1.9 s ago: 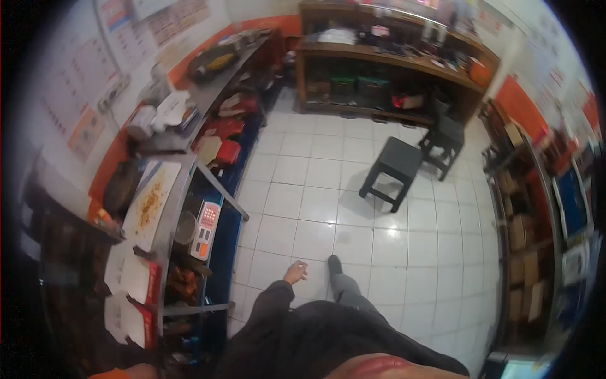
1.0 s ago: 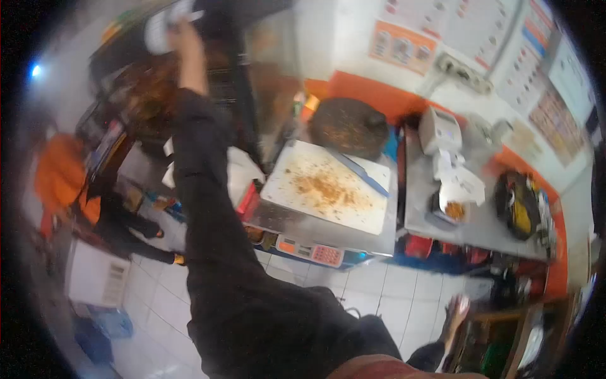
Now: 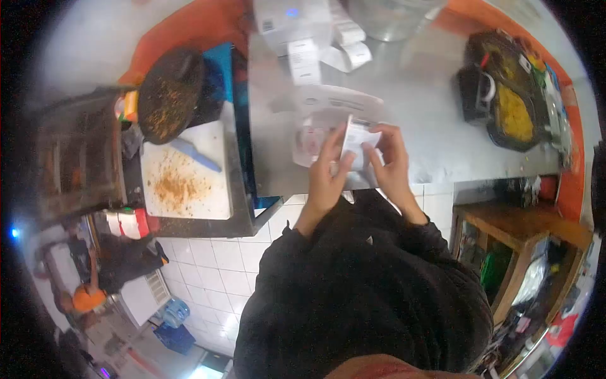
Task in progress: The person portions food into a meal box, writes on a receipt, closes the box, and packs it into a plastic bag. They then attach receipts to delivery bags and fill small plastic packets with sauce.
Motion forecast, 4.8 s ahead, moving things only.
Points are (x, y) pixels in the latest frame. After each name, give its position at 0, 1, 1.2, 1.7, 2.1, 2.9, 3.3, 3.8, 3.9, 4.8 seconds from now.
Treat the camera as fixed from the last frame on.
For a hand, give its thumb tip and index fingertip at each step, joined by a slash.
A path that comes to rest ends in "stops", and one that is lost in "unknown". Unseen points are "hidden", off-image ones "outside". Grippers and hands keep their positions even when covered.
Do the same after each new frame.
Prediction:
white paper meal box: (327, 128) (412, 110) (440, 112) stops
white paper receipt: (360, 144) (441, 152) stops
black mesh food cover: (507, 92) (507, 92) (507, 92) (507, 92) (533, 59) (534, 31) (520, 24) stops
metal serving spoon: hidden hidden hidden hidden hidden (495, 53) (511, 76) (515, 69) (515, 71) (491, 50)
left hand: (346, 154)/(335, 130) (407, 110)/(391, 107) (470, 119)/(456, 116) (496, 136)/(489, 134) (565, 89)/(560, 96) unknown
right hand: (365, 148)/(372, 131) (486, 162)/(483, 155) (513, 159)/(512, 153) (520, 151)/(520, 152) (550, 95)/(546, 94) (507, 64)/(504, 60) (514, 79)/(513, 77) (521, 78)/(520, 76) (519, 81)/(518, 79) (500, 64)/(495, 57)

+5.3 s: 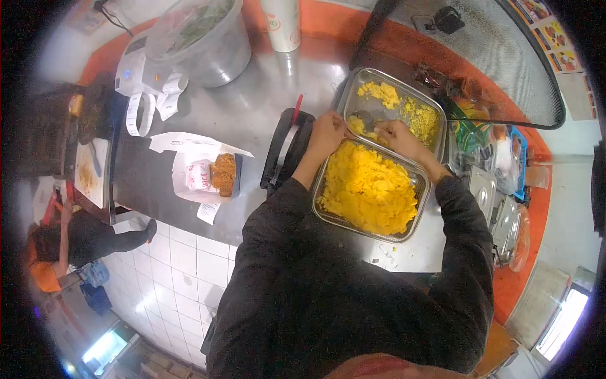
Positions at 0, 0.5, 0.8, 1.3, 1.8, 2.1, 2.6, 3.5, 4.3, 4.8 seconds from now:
metal serving spoon: (365, 125) (396, 125) (370, 125) (383, 130) (395, 134) (383, 134) (370, 128) (371, 124) (310, 162) (220, 164)
portion of scrambled egg: hidden hidden hidden hidden hidden (364, 125) (359, 123) (359, 122) (299, 152) (259, 158)
left hand: (346, 122)/(341, 122) (346, 124)/(342, 123) (346, 124)/(342, 122) (349, 128)/(345, 123) (343, 125)/(342, 123) (347, 125)/(343, 122) (347, 125)/(342, 122) (346, 123)/(341, 123) (260, 221)/(273, 214) (162, 220)/(173, 214)
right hand: (376, 132)/(371, 129) (400, 133)/(400, 127) (381, 142)/(380, 136) (410, 127)/(407, 122) (398, 142)/(402, 141) (386, 145)/(387, 142) (380, 129)/(376, 128) (384, 124)/(379, 124) (330, 185)/(316, 175) (241, 192)/(231, 167)

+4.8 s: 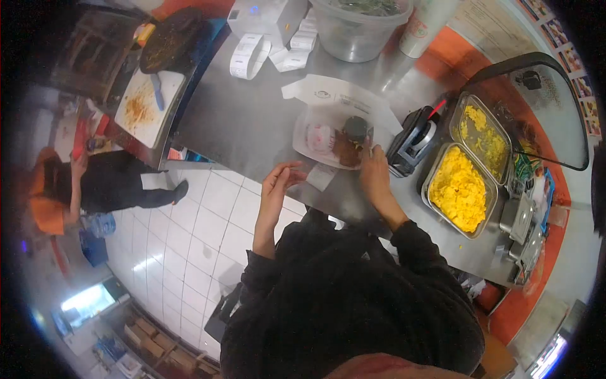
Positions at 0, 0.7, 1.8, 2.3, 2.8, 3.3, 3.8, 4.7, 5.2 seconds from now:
black mesh food cover: (535, 106) (535, 106) (470, 165) stops
metal serving spoon: (358, 132) (483, 146) (544, 213) hidden hidden hidden hidden hidden hidden
portion of scrambled egg: (408, 137) (354, 133) stops
green sauce packet: hidden hidden hidden hidden outside (293, 33) (318, 124) (424, 236) hidden
left hand: (288, 168)/(301, 165) (349, 123)/(349, 124) (438, 224)/(463, 223) (298, 153)/(282, 133) (207, 150)/(208, 143) (293, 120)/(299, 117) (314, 146)/(316, 131) (459, 238)/(475, 221) (500, 276)/(503, 273)
right hand: (368, 164)/(371, 137) (479, 168)/(483, 161) (522, 265)/(521, 264) (432, 52)/(429, 49) (366, 3)/outside (348, 70)/(359, 64) (324, 156)/(333, 149) (449, 302)/(448, 302) (494, 296)/(495, 296)

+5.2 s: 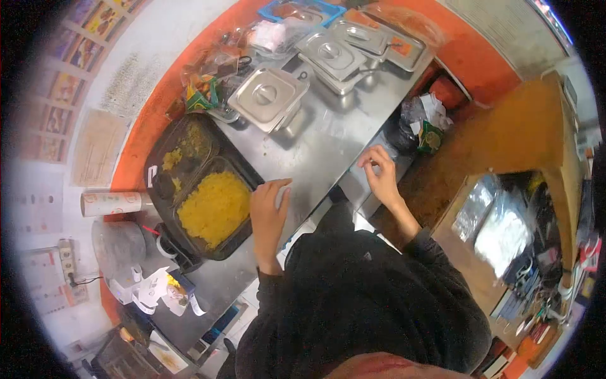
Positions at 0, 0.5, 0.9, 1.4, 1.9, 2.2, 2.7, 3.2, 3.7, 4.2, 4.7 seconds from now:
small clear plastic packet: hidden hidden (268, 29) outside (360, 18) (352, 47) (339, 82) (336, 110) (330, 120) (301, 127) (258, 171)
left hand: (288, 191)/(287, 181) (282, 26)/(283, 23) (274, 36)/(271, 35) outside (363, 30)/(358, 26) (358, 49)/(356, 51) (350, 83)/(346, 85) (344, 113)/(340, 114) (325, 118)/(320, 123) (307, 137)/(287, 114) (256, 170)/(236, 168)
right hand: (367, 163)/(363, 164) (397, 79)/(394, 77) (400, 25)/(398, 22) (368, 2)/(363, 1) (373, 7)/(366, 9) (375, 19)/(372, 17) (349, 78)/(346, 80) (350, 103)/(350, 105) (333, 108)/(329, 100) (305, 125)/(288, 119) (263, 91)/(254, 83)

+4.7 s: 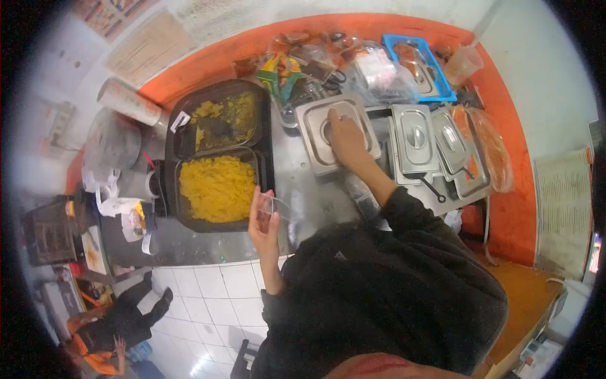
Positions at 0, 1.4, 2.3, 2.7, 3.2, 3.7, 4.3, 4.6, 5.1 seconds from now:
small clear plastic packet: (280, 210) (291, 206) (300, 144) (326, 134) (328, 136) (327, 137) (334, 138) (335, 141) (332, 149)
steel pan lid: (335, 131) (438, 134) stops
small black ladle: hidden (352, 139) (355, 141) (367, 129) (358, 139) (356, 137) hidden hidden hidden
left hand: (279, 211)/(263, 190) (279, 207)/(280, 187) (315, 152)/(295, 129) (339, 143)/(320, 119) (342, 142)/(323, 120) (338, 143)/(321, 122) (341, 144)/(324, 123) (331, 144)/(321, 128) (329, 147)/(324, 140)
right hand: (336, 129)/(333, 115) (360, 135)/(360, 132) (368, 155)/(365, 152) (387, 154)/(385, 150) (378, 158)/(377, 149) (380, 159)/(375, 148) (349, 143)/(350, 133) (348, 137)/(348, 133) (351, 142)/(351, 137)

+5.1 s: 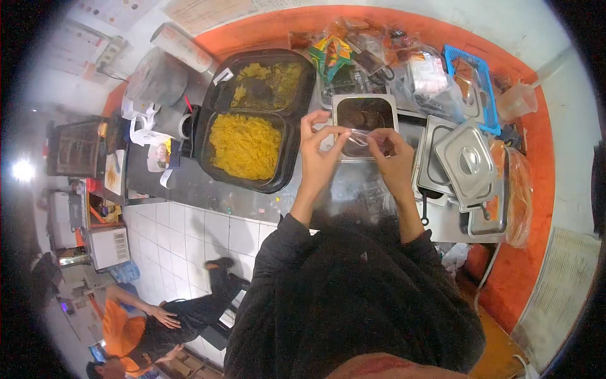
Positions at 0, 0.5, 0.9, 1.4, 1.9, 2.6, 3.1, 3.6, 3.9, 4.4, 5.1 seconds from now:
small clear plastic packet: (358, 141) (332, 148) (196, 177) (161, 157) (160, 164) stops
steel pan lid: (467, 161) (467, 161) (467, 161) (467, 161) (467, 161) (460, 150) (449, 140) (348, 122) (296, 129) stops
red pen: (187, 102) (187, 102) (187, 102) (187, 102) (187, 102) (187, 102) (187, 102) (187, 102) (187, 102) (187, 102) (152, 186)
left hand: (348, 138)/(345, 130) (305, 154)/(300, 147) (163, 190)/(158, 187) (129, 230)/(137, 209) (184, 248)/(198, 243) (237, 256)/(237, 249) (260, 253)/(250, 249) (227, 261)/(213, 256) (176, 240)/(172, 243) (124, 136)/(122, 128) (161, 181)/(163, 174)
right hand: (371, 140)/(374, 135) (318, 152)/(321, 145) (170, 182)/(172, 179) (145, 159)/(147, 152) (209, 141)/(213, 131) (470, 143)/(473, 133) (454, 145)/(459, 130) (373, 118)/(374, 109) (349, 114)/(353, 105) (172, 119)/(176, 113) (151, 182)/(149, 184)

